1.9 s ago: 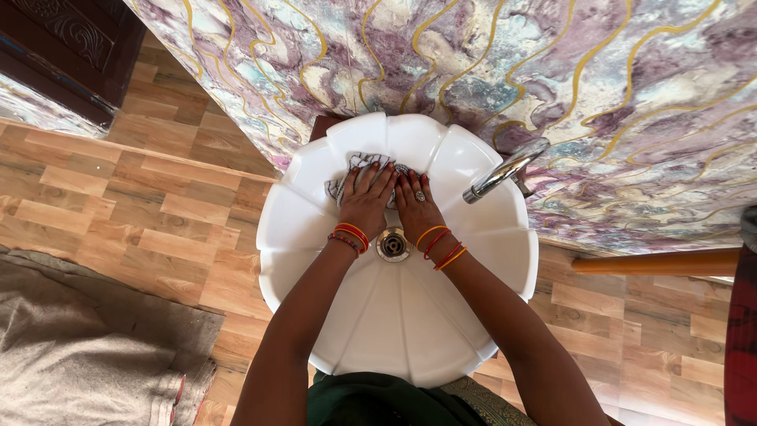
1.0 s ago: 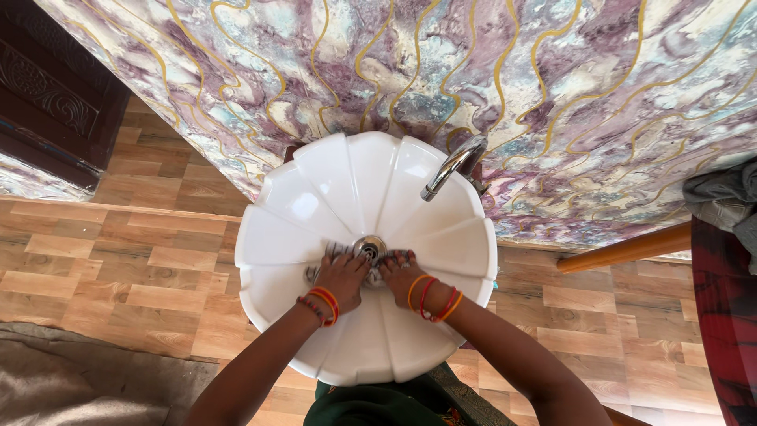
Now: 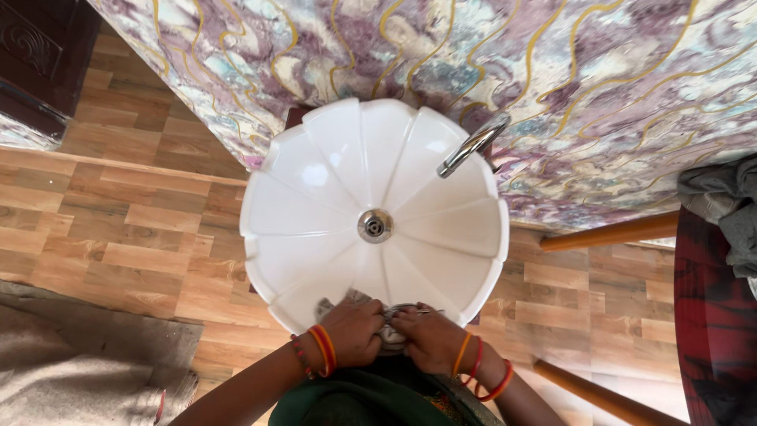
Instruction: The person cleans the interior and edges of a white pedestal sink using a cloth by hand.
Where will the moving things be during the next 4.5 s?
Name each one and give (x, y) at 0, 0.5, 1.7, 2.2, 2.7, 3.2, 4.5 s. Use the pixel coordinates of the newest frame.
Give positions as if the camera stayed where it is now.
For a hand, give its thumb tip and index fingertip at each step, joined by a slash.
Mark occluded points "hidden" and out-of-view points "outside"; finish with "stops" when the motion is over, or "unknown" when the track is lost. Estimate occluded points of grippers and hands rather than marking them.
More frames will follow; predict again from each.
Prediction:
grey striped cloth: (381, 322) (299, 266) (342, 272) (418, 277) (413, 255) (403, 293) (346, 326)
left hand: (376, 338)/(375, 332) (292, 282)/(305, 274) (331, 293)/(347, 270) (412, 300)/(422, 269) (407, 277)/(420, 249) (396, 311)/(392, 300) (350, 346)/(352, 320)
right hand: (413, 341)/(393, 326) (304, 320)/(320, 279) (353, 299)/(355, 268) (434, 311)/(428, 284) (424, 281)/(426, 255) (421, 313)/(415, 291) (356, 357)/(361, 332)

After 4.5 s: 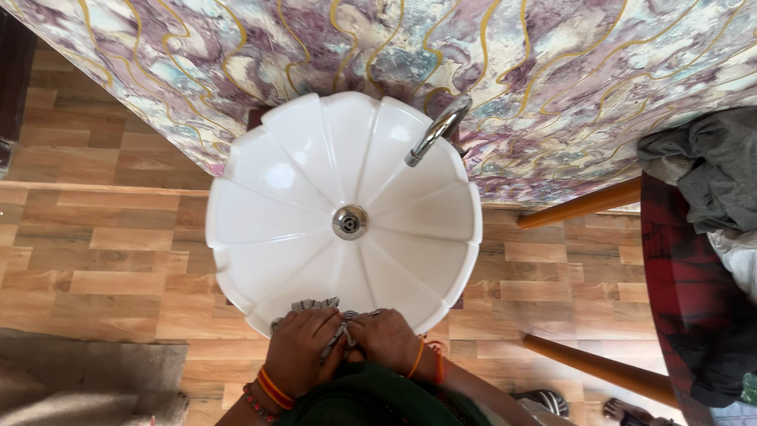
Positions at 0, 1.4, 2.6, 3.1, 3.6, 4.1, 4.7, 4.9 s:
grey striped cloth: (335, 323) (435, 190) (445, 172) (428, 181) (407, 257) (402, 230) (398, 241) (408, 298)
left hand: (341, 342)/(340, 316) (434, 207)/(434, 169) (440, 202)/(445, 160) (430, 205)/(434, 166) (410, 282)/(416, 249) (400, 253)/(416, 220) (392, 261)/(403, 225) (405, 325)/(410, 283)
right hand: (348, 352)/(351, 327) (448, 217)/(443, 194) (455, 202)/(445, 181) (441, 207)/(433, 187) (432, 291)/(421, 263) (417, 272)/(413, 237) (425, 271)/(407, 240) (444, 304)/(415, 294)

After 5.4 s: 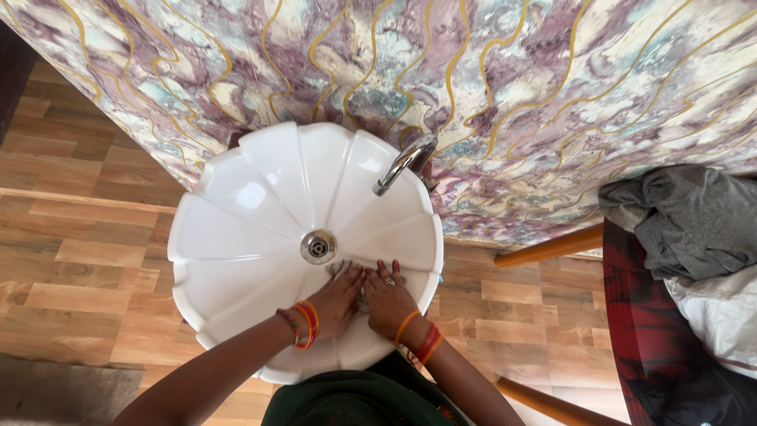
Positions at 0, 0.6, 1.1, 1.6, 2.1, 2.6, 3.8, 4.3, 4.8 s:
grey striped cloth: (358, 284) (353, 258) (318, 345) (309, 294) (310, 284) (346, 316) (324, 324) (321, 272) (275, 316)
left hand: (354, 308)/(362, 275) (350, 278)/(354, 245) (321, 359)/(314, 346) (304, 314)/(312, 286) (311, 305)/(316, 278) (345, 338)/(345, 312) (316, 347)/(318, 333) (308, 298)/(317, 273) (262, 342)/(267, 312)
right hand: (375, 310)/(368, 280) (371, 287)/(363, 253) (342, 358)/(330, 334) (334, 327)/(321, 297) (337, 316)/(328, 288) (381, 328)/(354, 321) (355, 344)/(329, 327) (348, 298)/(327, 274) (314, 347)/(291, 334)

